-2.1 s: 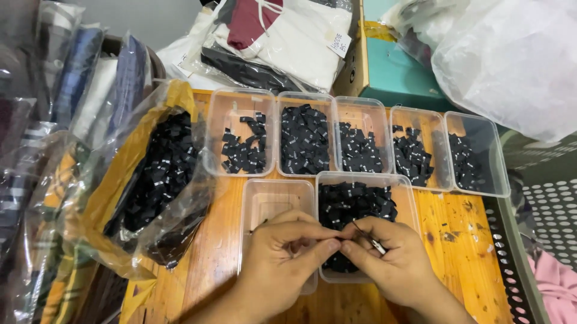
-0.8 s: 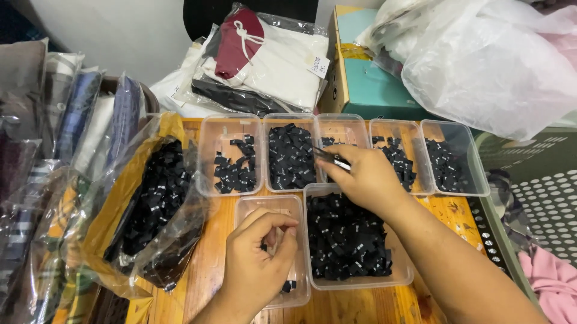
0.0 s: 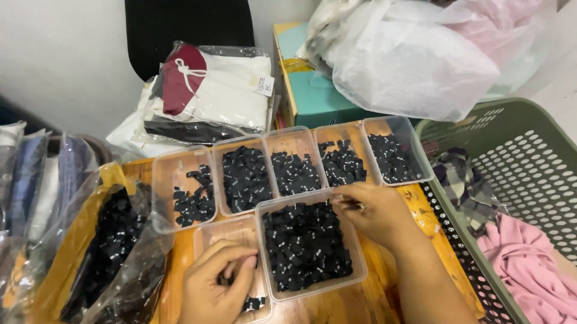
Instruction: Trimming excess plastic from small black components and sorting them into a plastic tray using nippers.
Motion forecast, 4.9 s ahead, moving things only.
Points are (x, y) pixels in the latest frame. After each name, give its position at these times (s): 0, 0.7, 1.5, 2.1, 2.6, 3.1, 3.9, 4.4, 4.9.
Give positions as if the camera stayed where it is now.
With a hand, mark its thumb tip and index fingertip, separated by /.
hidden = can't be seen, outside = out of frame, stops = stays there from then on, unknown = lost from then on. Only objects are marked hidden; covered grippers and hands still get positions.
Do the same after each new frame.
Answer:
black thread nippers: (352, 205) (346, 212) (339, 220) (340, 222) (348, 224) (330, 214) (298, 239) (290, 244) (292, 255)
small black size tag: hidden hidden (300, 230) (303, 231) (306, 234) (293, 224) (278, 239) (267, 238) (265, 244)
left hand: (253, 259)/(258, 252) (265, 237)/(270, 208) (293, 232)/(299, 208) (284, 230)/(298, 229) (278, 235)/(299, 228) (289, 228)/(294, 217) (274, 246)/(275, 232) (259, 244)/(264, 234) (260, 244)/(268, 248)
right hand: (340, 207)/(332, 195) (329, 211)/(324, 201) (307, 235)/(306, 220) (313, 224)/(305, 231) (314, 239)/(314, 236) (329, 219)/(310, 221) (302, 231)/(291, 243) (294, 244)/(276, 251) (296, 261)/(282, 253)

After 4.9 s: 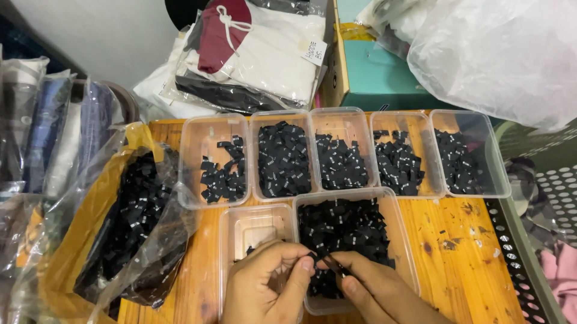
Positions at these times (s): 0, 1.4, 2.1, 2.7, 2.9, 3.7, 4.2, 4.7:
black thread nippers: (335, 267) (333, 277) (333, 276) (332, 276) (332, 276) (332, 278) (347, 263) (366, 268)
small black size tag: (314, 257) (317, 269) (317, 270) (316, 269) (316, 269) (318, 272) (324, 268) (331, 275)
left hand: (308, 257)/(316, 263) (312, 272)/(318, 273) (310, 272)/(316, 276) (310, 273)/(317, 276) (311, 273)/(317, 276) (313, 276)/(315, 282) (315, 274)/(321, 260) (323, 286)/(318, 264)
right hand: (343, 278)/(321, 261) (339, 293)/(330, 284) (338, 291)/(330, 286) (338, 290)/(330, 285) (339, 290)/(331, 284) (338, 292)/(331, 286) (354, 280)/(339, 264) (341, 282)/(337, 269)

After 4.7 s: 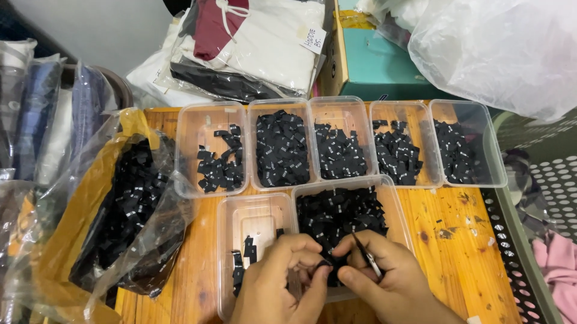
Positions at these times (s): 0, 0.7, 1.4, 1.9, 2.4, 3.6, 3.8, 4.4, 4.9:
black thread nippers: (366, 255) (374, 258) (373, 258) (368, 259) (356, 285) (367, 256) (365, 257) stops
small black size tag: (332, 261) (334, 266) (336, 271) (333, 269) (329, 284) (339, 280) (338, 279) (338, 279) (333, 279)
left hand: (324, 272)/(319, 250) (331, 276)/(334, 261) (324, 268)/(334, 266) (330, 272)/(334, 254) (323, 299)/(331, 240) (333, 279)/(341, 272) (334, 281)/(341, 271) (336, 282)/(339, 275) (329, 278)/(334, 272)
right hand: (341, 269)/(337, 256) (344, 265)/(344, 266) (342, 271)/(341, 269) (341, 272)/(341, 269) (340, 290)/(330, 276) (340, 278)/(344, 280) (338, 277)/(341, 280) (338, 278)/(339, 277) (338, 278)/(337, 281)

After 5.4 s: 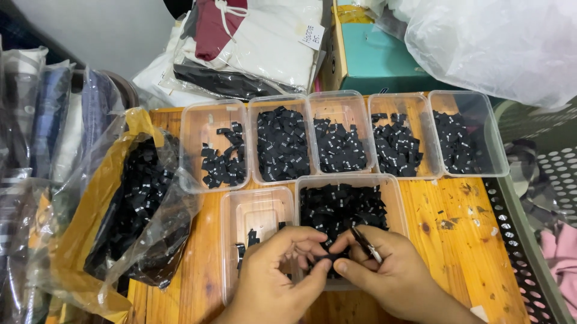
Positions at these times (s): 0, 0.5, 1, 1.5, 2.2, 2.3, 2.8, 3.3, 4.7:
black thread nippers: (366, 245) (366, 221) (328, 150) (358, 164) (377, 227) (375, 228) (375, 278) (381, 272) (446, 175)
small black size tag: (331, 257) (335, 238) (311, 166) hidden hidden hidden hidden hidden hidden
left hand: (327, 261)/(326, 240) (310, 245)/(309, 225) (246, 217)/(239, 206) (256, 231)/(252, 222) (267, 234)/(265, 227) (268, 235)/(264, 226) (320, 258)/(323, 237) (317, 257)/(315, 236) (315, 256)/(320, 242)
right hand: (335, 264)/(335, 254) (339, 235)/(344, 245) (317, 158)/(324, 165) (340, 164)/(329, 160) (399, 227)/(371, 214) (397, 231)/(372, 217) (348, 239)/(345, 228) (345, 238)/(342, 214) (411, 171)/(408, 165)

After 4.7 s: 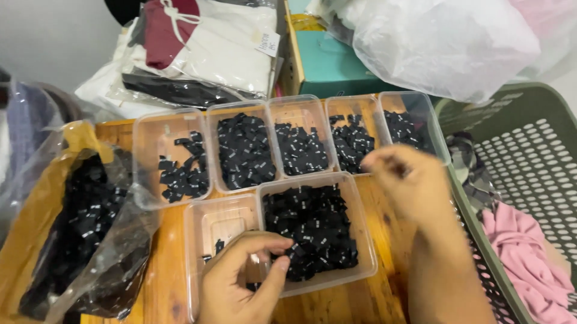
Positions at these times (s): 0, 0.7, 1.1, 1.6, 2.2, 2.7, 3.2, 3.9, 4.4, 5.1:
black thread nippers: (398, 167) (436, 150) (333, 226) (341, 224) (407, 180) (445, 160) (349, 216) (325, 226) (358, 211) (331, 239)
small black size tag: (362, 167) (409, 145) hidden hidden hidden hidden hidden hidden hidden hidden
small black size tag: hidden hidden hidden hidden (368, 176) (424, 154) hidden hidden hidden hidden
small black size tag: hidden hidden hidden hidden hidden hidden hidden hidden (325, 213) (297, 250)
left hand: (284, 257)/(288, 242) (282, 251)/(289, 249) (273, 251)/(280, 247) (277, 247)/(283, 243) (284, 246)/(291, 245) (280, 252)/(283, 249) (287, 246)/(292, 245) (281, 250)/(285, 247) (285, 253)/(290, 249) (288, 253)/(295, 247)
right hand: (367, 166)/(364, 161) (410, 145)/(426, 162) (355, 226)/(344, 223) (360, 229)/(341, 219) (375, 186)/(377, 186) (424, 158)/(423, 156) (361, 228)/(336, 201) (354, 224)/(316, 190) (334, 217)/(327, 205) (297, 254)/(297, 248)

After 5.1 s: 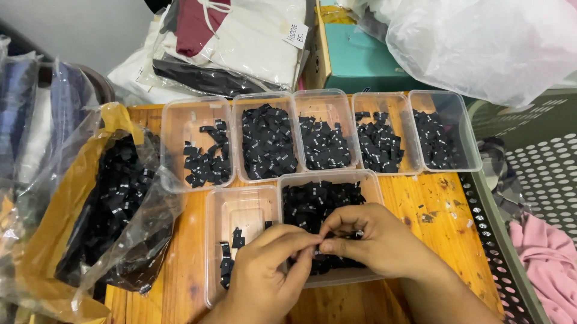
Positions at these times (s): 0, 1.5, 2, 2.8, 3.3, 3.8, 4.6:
black thread nippers: (355, 235) (367, 237) (358, 240) (356, 247) (353, 245) (350, 241) (336, 223)
small black size tag: (321, 242) (319, 237) (312, 239) (315, 241) (301, 237) (310, 253) (301, 234)
left hand: (313, 244)/(320, 238) (312, 245)/(313, 224) (310, 246)/(309, 243) (314, 252)/(312, 237) (299, 247)/(294, 246) (312, 261)/(301, 262) (298, 241)/(300, 233)
right hand: (320, 247)/(319, 241) (330, 239)/(319, 207) (319, 242)/(316, 228) (318, 249)/(318, 250) (319, 253)/(311, 234) (319, 254)/(318, 252) (341, 227)/(312, 222)

